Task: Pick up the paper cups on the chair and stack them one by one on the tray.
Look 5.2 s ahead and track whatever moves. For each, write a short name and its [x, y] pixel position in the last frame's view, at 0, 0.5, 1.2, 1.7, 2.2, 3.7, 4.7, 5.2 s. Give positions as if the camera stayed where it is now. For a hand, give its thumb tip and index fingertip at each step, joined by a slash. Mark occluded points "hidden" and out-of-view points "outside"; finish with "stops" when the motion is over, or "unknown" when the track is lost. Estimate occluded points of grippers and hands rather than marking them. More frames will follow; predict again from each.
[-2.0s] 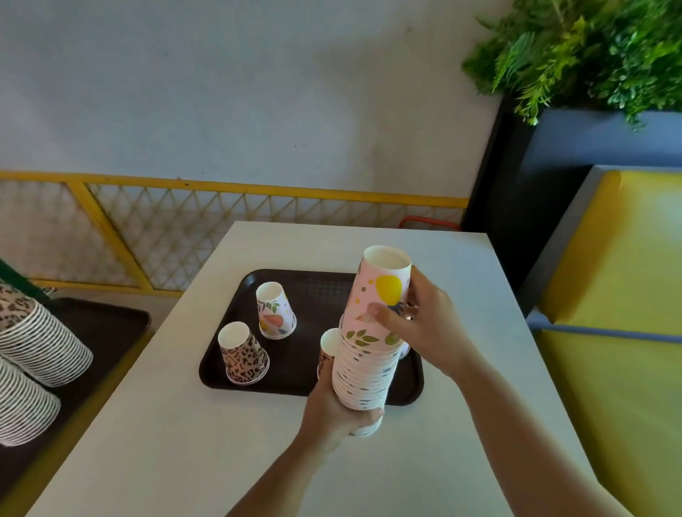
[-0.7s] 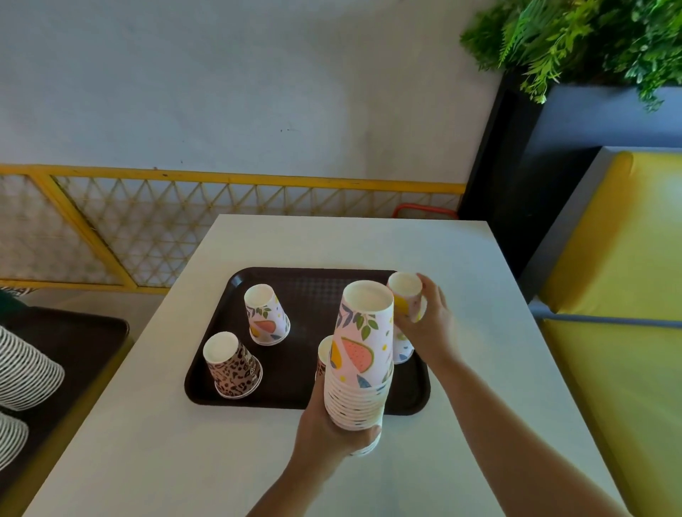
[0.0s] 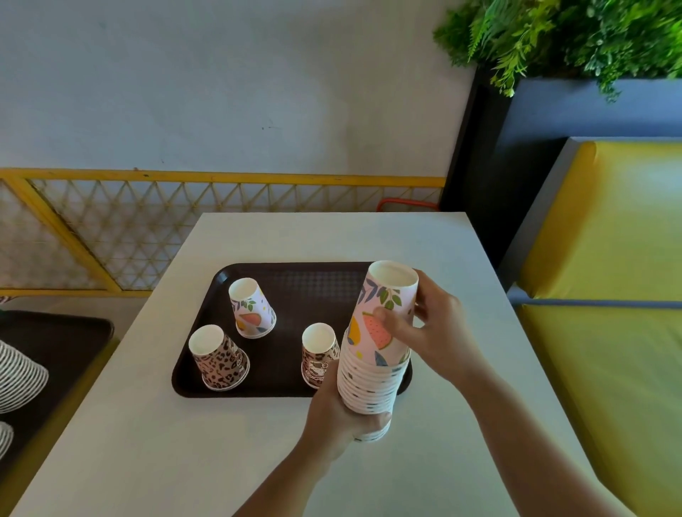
stack of pink fruit-print paper cups: [372, 368] [364, 377] [354, 360] [354, 355] [364, 361] [362, 363] [359, 358] [360, 357]
pink watermelon-print paper cups: [383, 314] [399, 273] [387, 265] [380, 288] hidden hidden hidden hidden
pink fruit-print paper cups: hidden hidden hidden hidden hidden hidden [381, 255] [365, 280]
left hand: [392, 422]/[362, 362] [387, 422]/[353, 358] [379, 412]/[342, 354] [379, 408]/[348, 352] [388, 415]/[357, 356] [384, 404]/[358, 352] [385, 401]/[356, 352] [387, 397]/[356, 352]
right hand: [371, 311]/[383, 277] [405, 248]/[404, 241] [373, 262]/[401, 239] [380, 272]/[391, 256] [363, 312]/[373, 275] [353, 334]/[367, 295] [378, 257]/[403, 223] [344, 338]/[368, 293]

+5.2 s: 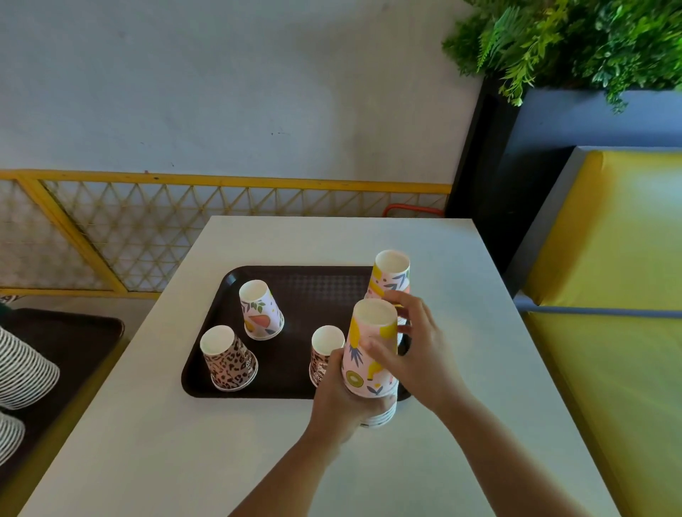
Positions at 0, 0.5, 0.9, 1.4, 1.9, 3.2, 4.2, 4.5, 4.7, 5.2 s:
stack of pink fruit-print paper cups: [370, 359] [372, 387] [369, 362] [368, 353] [375, 349] [370, 347] [370, 345] [369, 325] [375, 298] [420, 195]
pink pineapple-print paper cups: hidden [381, 330] [419, 218] [390, 271] [390, 271] hidden hidden hidden hidden hidden
pink pineapple-print paper cups: hidden hidden hidden hidden hidden hidden [412, 196] [392, 247] stops
left hand: [397, 400]/[366, 355] [397, 412]/[366, 353] [394, 408]/[360, 355] [392, 399]/[360, 349] [395, 400]/[362, 340] [391, 392]/[360, 346] [398, 395]/[364, 348] [396, 378]/[362, 327] [396, 348]/[366, 299] [367, 245]/[347, 226]
right hand: [356, 340]/[379, 296] [368, 323]/[382, 295] [412, 207]/[438, 185] [384, 274]/[410, 240] [361, 338]/[377, 299] [383, 275]/[410, 239] [402, 194]/[431, 167] [389, 239]/[431, 201] [372, 290]/[398, 232] [386, 210]/[427, 181]

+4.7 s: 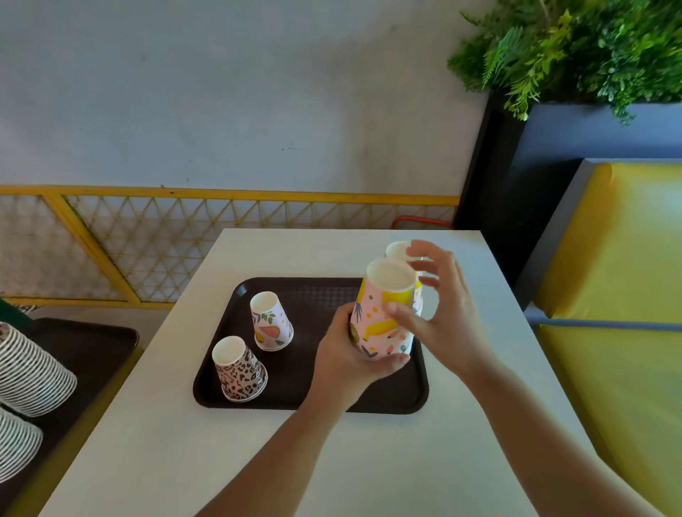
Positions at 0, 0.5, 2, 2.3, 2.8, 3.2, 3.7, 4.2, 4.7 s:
stack of pink fruit-print paper cups: [384, 310] [426, 210] [386, 277] stops
stack of leopard-print paper cups: [16, 447] [16, 447] [16, 447] [16, 447] [16, 447] outside outside outside [170, 360]
left hand: [404, 360]/[374, 310] [375, 258]/[356, 239] [164, 330]/[148, 311] [57, 393]/outside outside outside [7, 462]/outside [47, 448]/[24, 393] [184, 457]/[169, 385]
right hand: [380, 302]/[406, 245] [394, 225]/[433, 196] [182, 336]/[195, 274] [87, 388]/[104, 311] outside outside outside outside [63, 345]/[115, 275]

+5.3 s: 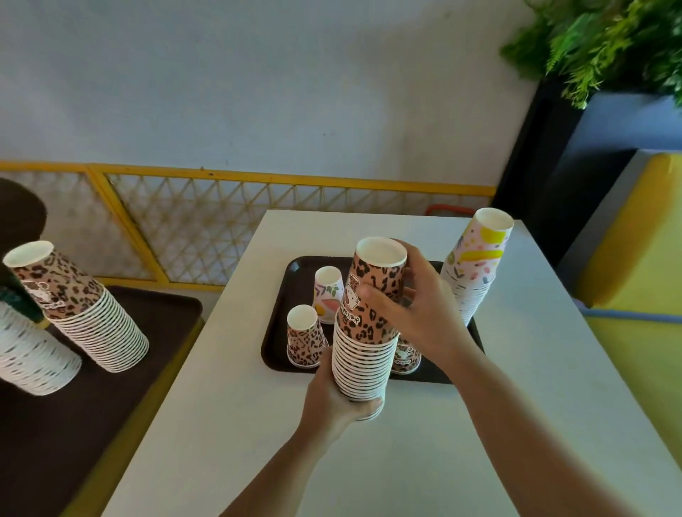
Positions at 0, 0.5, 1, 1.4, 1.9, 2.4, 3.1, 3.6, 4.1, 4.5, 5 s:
stack of leopard-print paper cups: [369, 325] [369, 320] [366, 320] [358, 358] [344, 335] [351, 331] [355, 353] [359, 334] [365, 330] [361, 363] [360, 334]
leopard-print paper cups: hidden [376, 269] [366, 267] [383, 246] [413, 289] [396, 322] [396, 322] [396, 322] hidden hidden hidden
leopard-print paper cups: hidden hidden hidden hidden hidden hidden [385, 246] [409, 279] [391, 302] stops
leopard-print paper cups: hidden hidden hidden hidden hidden hidden hidden hidden hidden [378, 275] [411, 282]
left hand: [387, 405]/[350, 343] [377, 399]/[351, 342] [376, 392]/[351, 338] [376, 393]/[349, 339] [362, 395]/[330, 340] [370, 391]/[339, 336] [375, 389]/[348, 338] [373, 388]/[349, 335] [381, 388]/[353, 331] [381, 393]/[353, 339] [375, 385]/[347, 331]
right hand: [355, 289]/[376, 243] [372, 260]/[389, 227] [362, 256]/[375, 223] [403, 219]/[409, 203] [412, 276]/[435, 254] [389, 277]/[398, 255] [407, 244]/[414, 236] [407, 285]/[436, 258] [359, 294]/[379, 257] [388, 264]/[405, 244] [407, 278]/[434, 254]

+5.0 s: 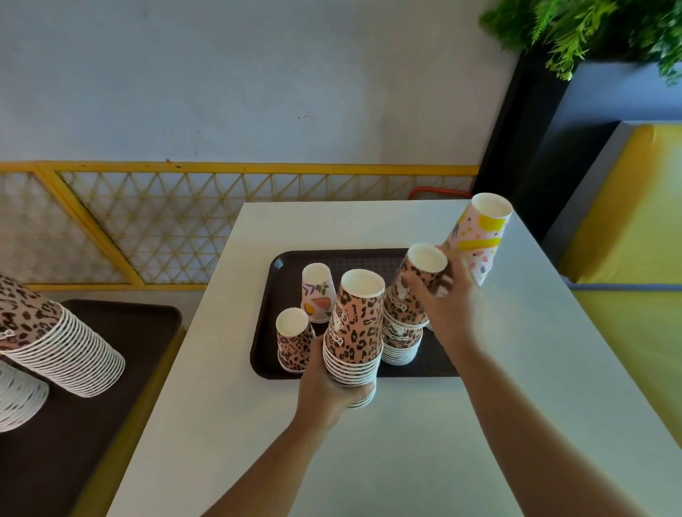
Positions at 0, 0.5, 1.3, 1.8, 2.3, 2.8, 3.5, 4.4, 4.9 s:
stack of leopard-print paper cups: [355, 334] [364, 334] [356, 332] [363, 326] [362, 358] [359, 331] [368, 338] [362, 323] [369, 317]
leopard-print paper cups: [413, 285] [409, 305] [409, 305] hidden hidden hidden hidden hidden hidden
leopard-print paper cups: hidden hidden [432, 246] [410, 288] [410, 288] [410, 288] hidden hidden hidden
leopard-print paper cups: hidden hidden hidden hidden [390, 280] [420, 257] [417, 281] hidden hidden
leopard-print paper cups: hidden hidden hidden hidden hidden hidden [377, 308] [424, 296] [424, 296]
left hand: [375, 390]/[343, 335] [384, 388]/[354, 333] [379, 385]/[349, 332] [384, 379]/[350, 324] [388, 384]/[356, 332] [382, 378]/[349, 324] [392, 371]/[356, 315] [388, 367]/[347, 314] [397, 368]/[359, 311]
right hand: [404, 275]/[430, 247] [354, 313]/[376, 271] [423, 241]/[456, 212] [351, 313]/[383, 261] [385, 279]/[401, 251] [404, 263]/[439, 226] [359, 305]/[386, 266] [396, 271]/[446, 225] [357, 317]/[383, 272]

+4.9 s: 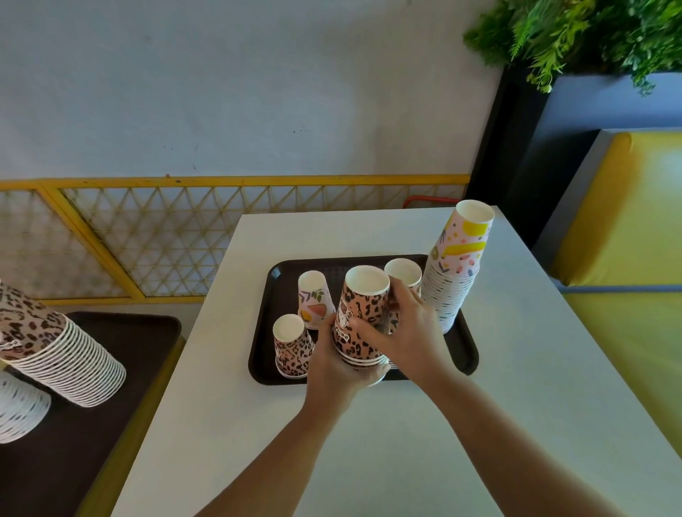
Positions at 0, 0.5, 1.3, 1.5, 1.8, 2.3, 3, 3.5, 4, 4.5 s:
stack of leopard-print paper cups: [361, 320] [355, 331] [359, 317] [363, 319] [364, 347] [359, 324] [376, 291] [419, 229] [406, 271] [397, 316]
leopard-print paper cups: hidden [413, 215] [403, 273] [403, 273] hidden hidden hidden hidden hidden hidden
leopard-print paper cups: hidden hidden hidden hidden [380, 277] [409, 245] [417, 260] [417, 260] hidden hidden
left hand: [390, 369]/[352, 315] [380, 375]/[346, 324] [383, 360]/[352, 316] [398, 366]/[352, 305] [393, 371]/[357, 318] [385, 368]/[352, 322] [400, 339]/[366, 282] [367, 266]/[354, 253] [383, 275]/[393, 271] [293, 296]/[289, 283]
right hand: [348, 319]/[373, 276] [399, 219]/[437, 178] [342, 316]/[374, 263] [346, 311]/[372, 268] [370, 270]/[392, 228] [392, 250]/[426, 210] [351, 314]/[384, 259] [389, 241]/[433, 204] [382, 284]/[415, 251] [350, 257]/[364, 217]

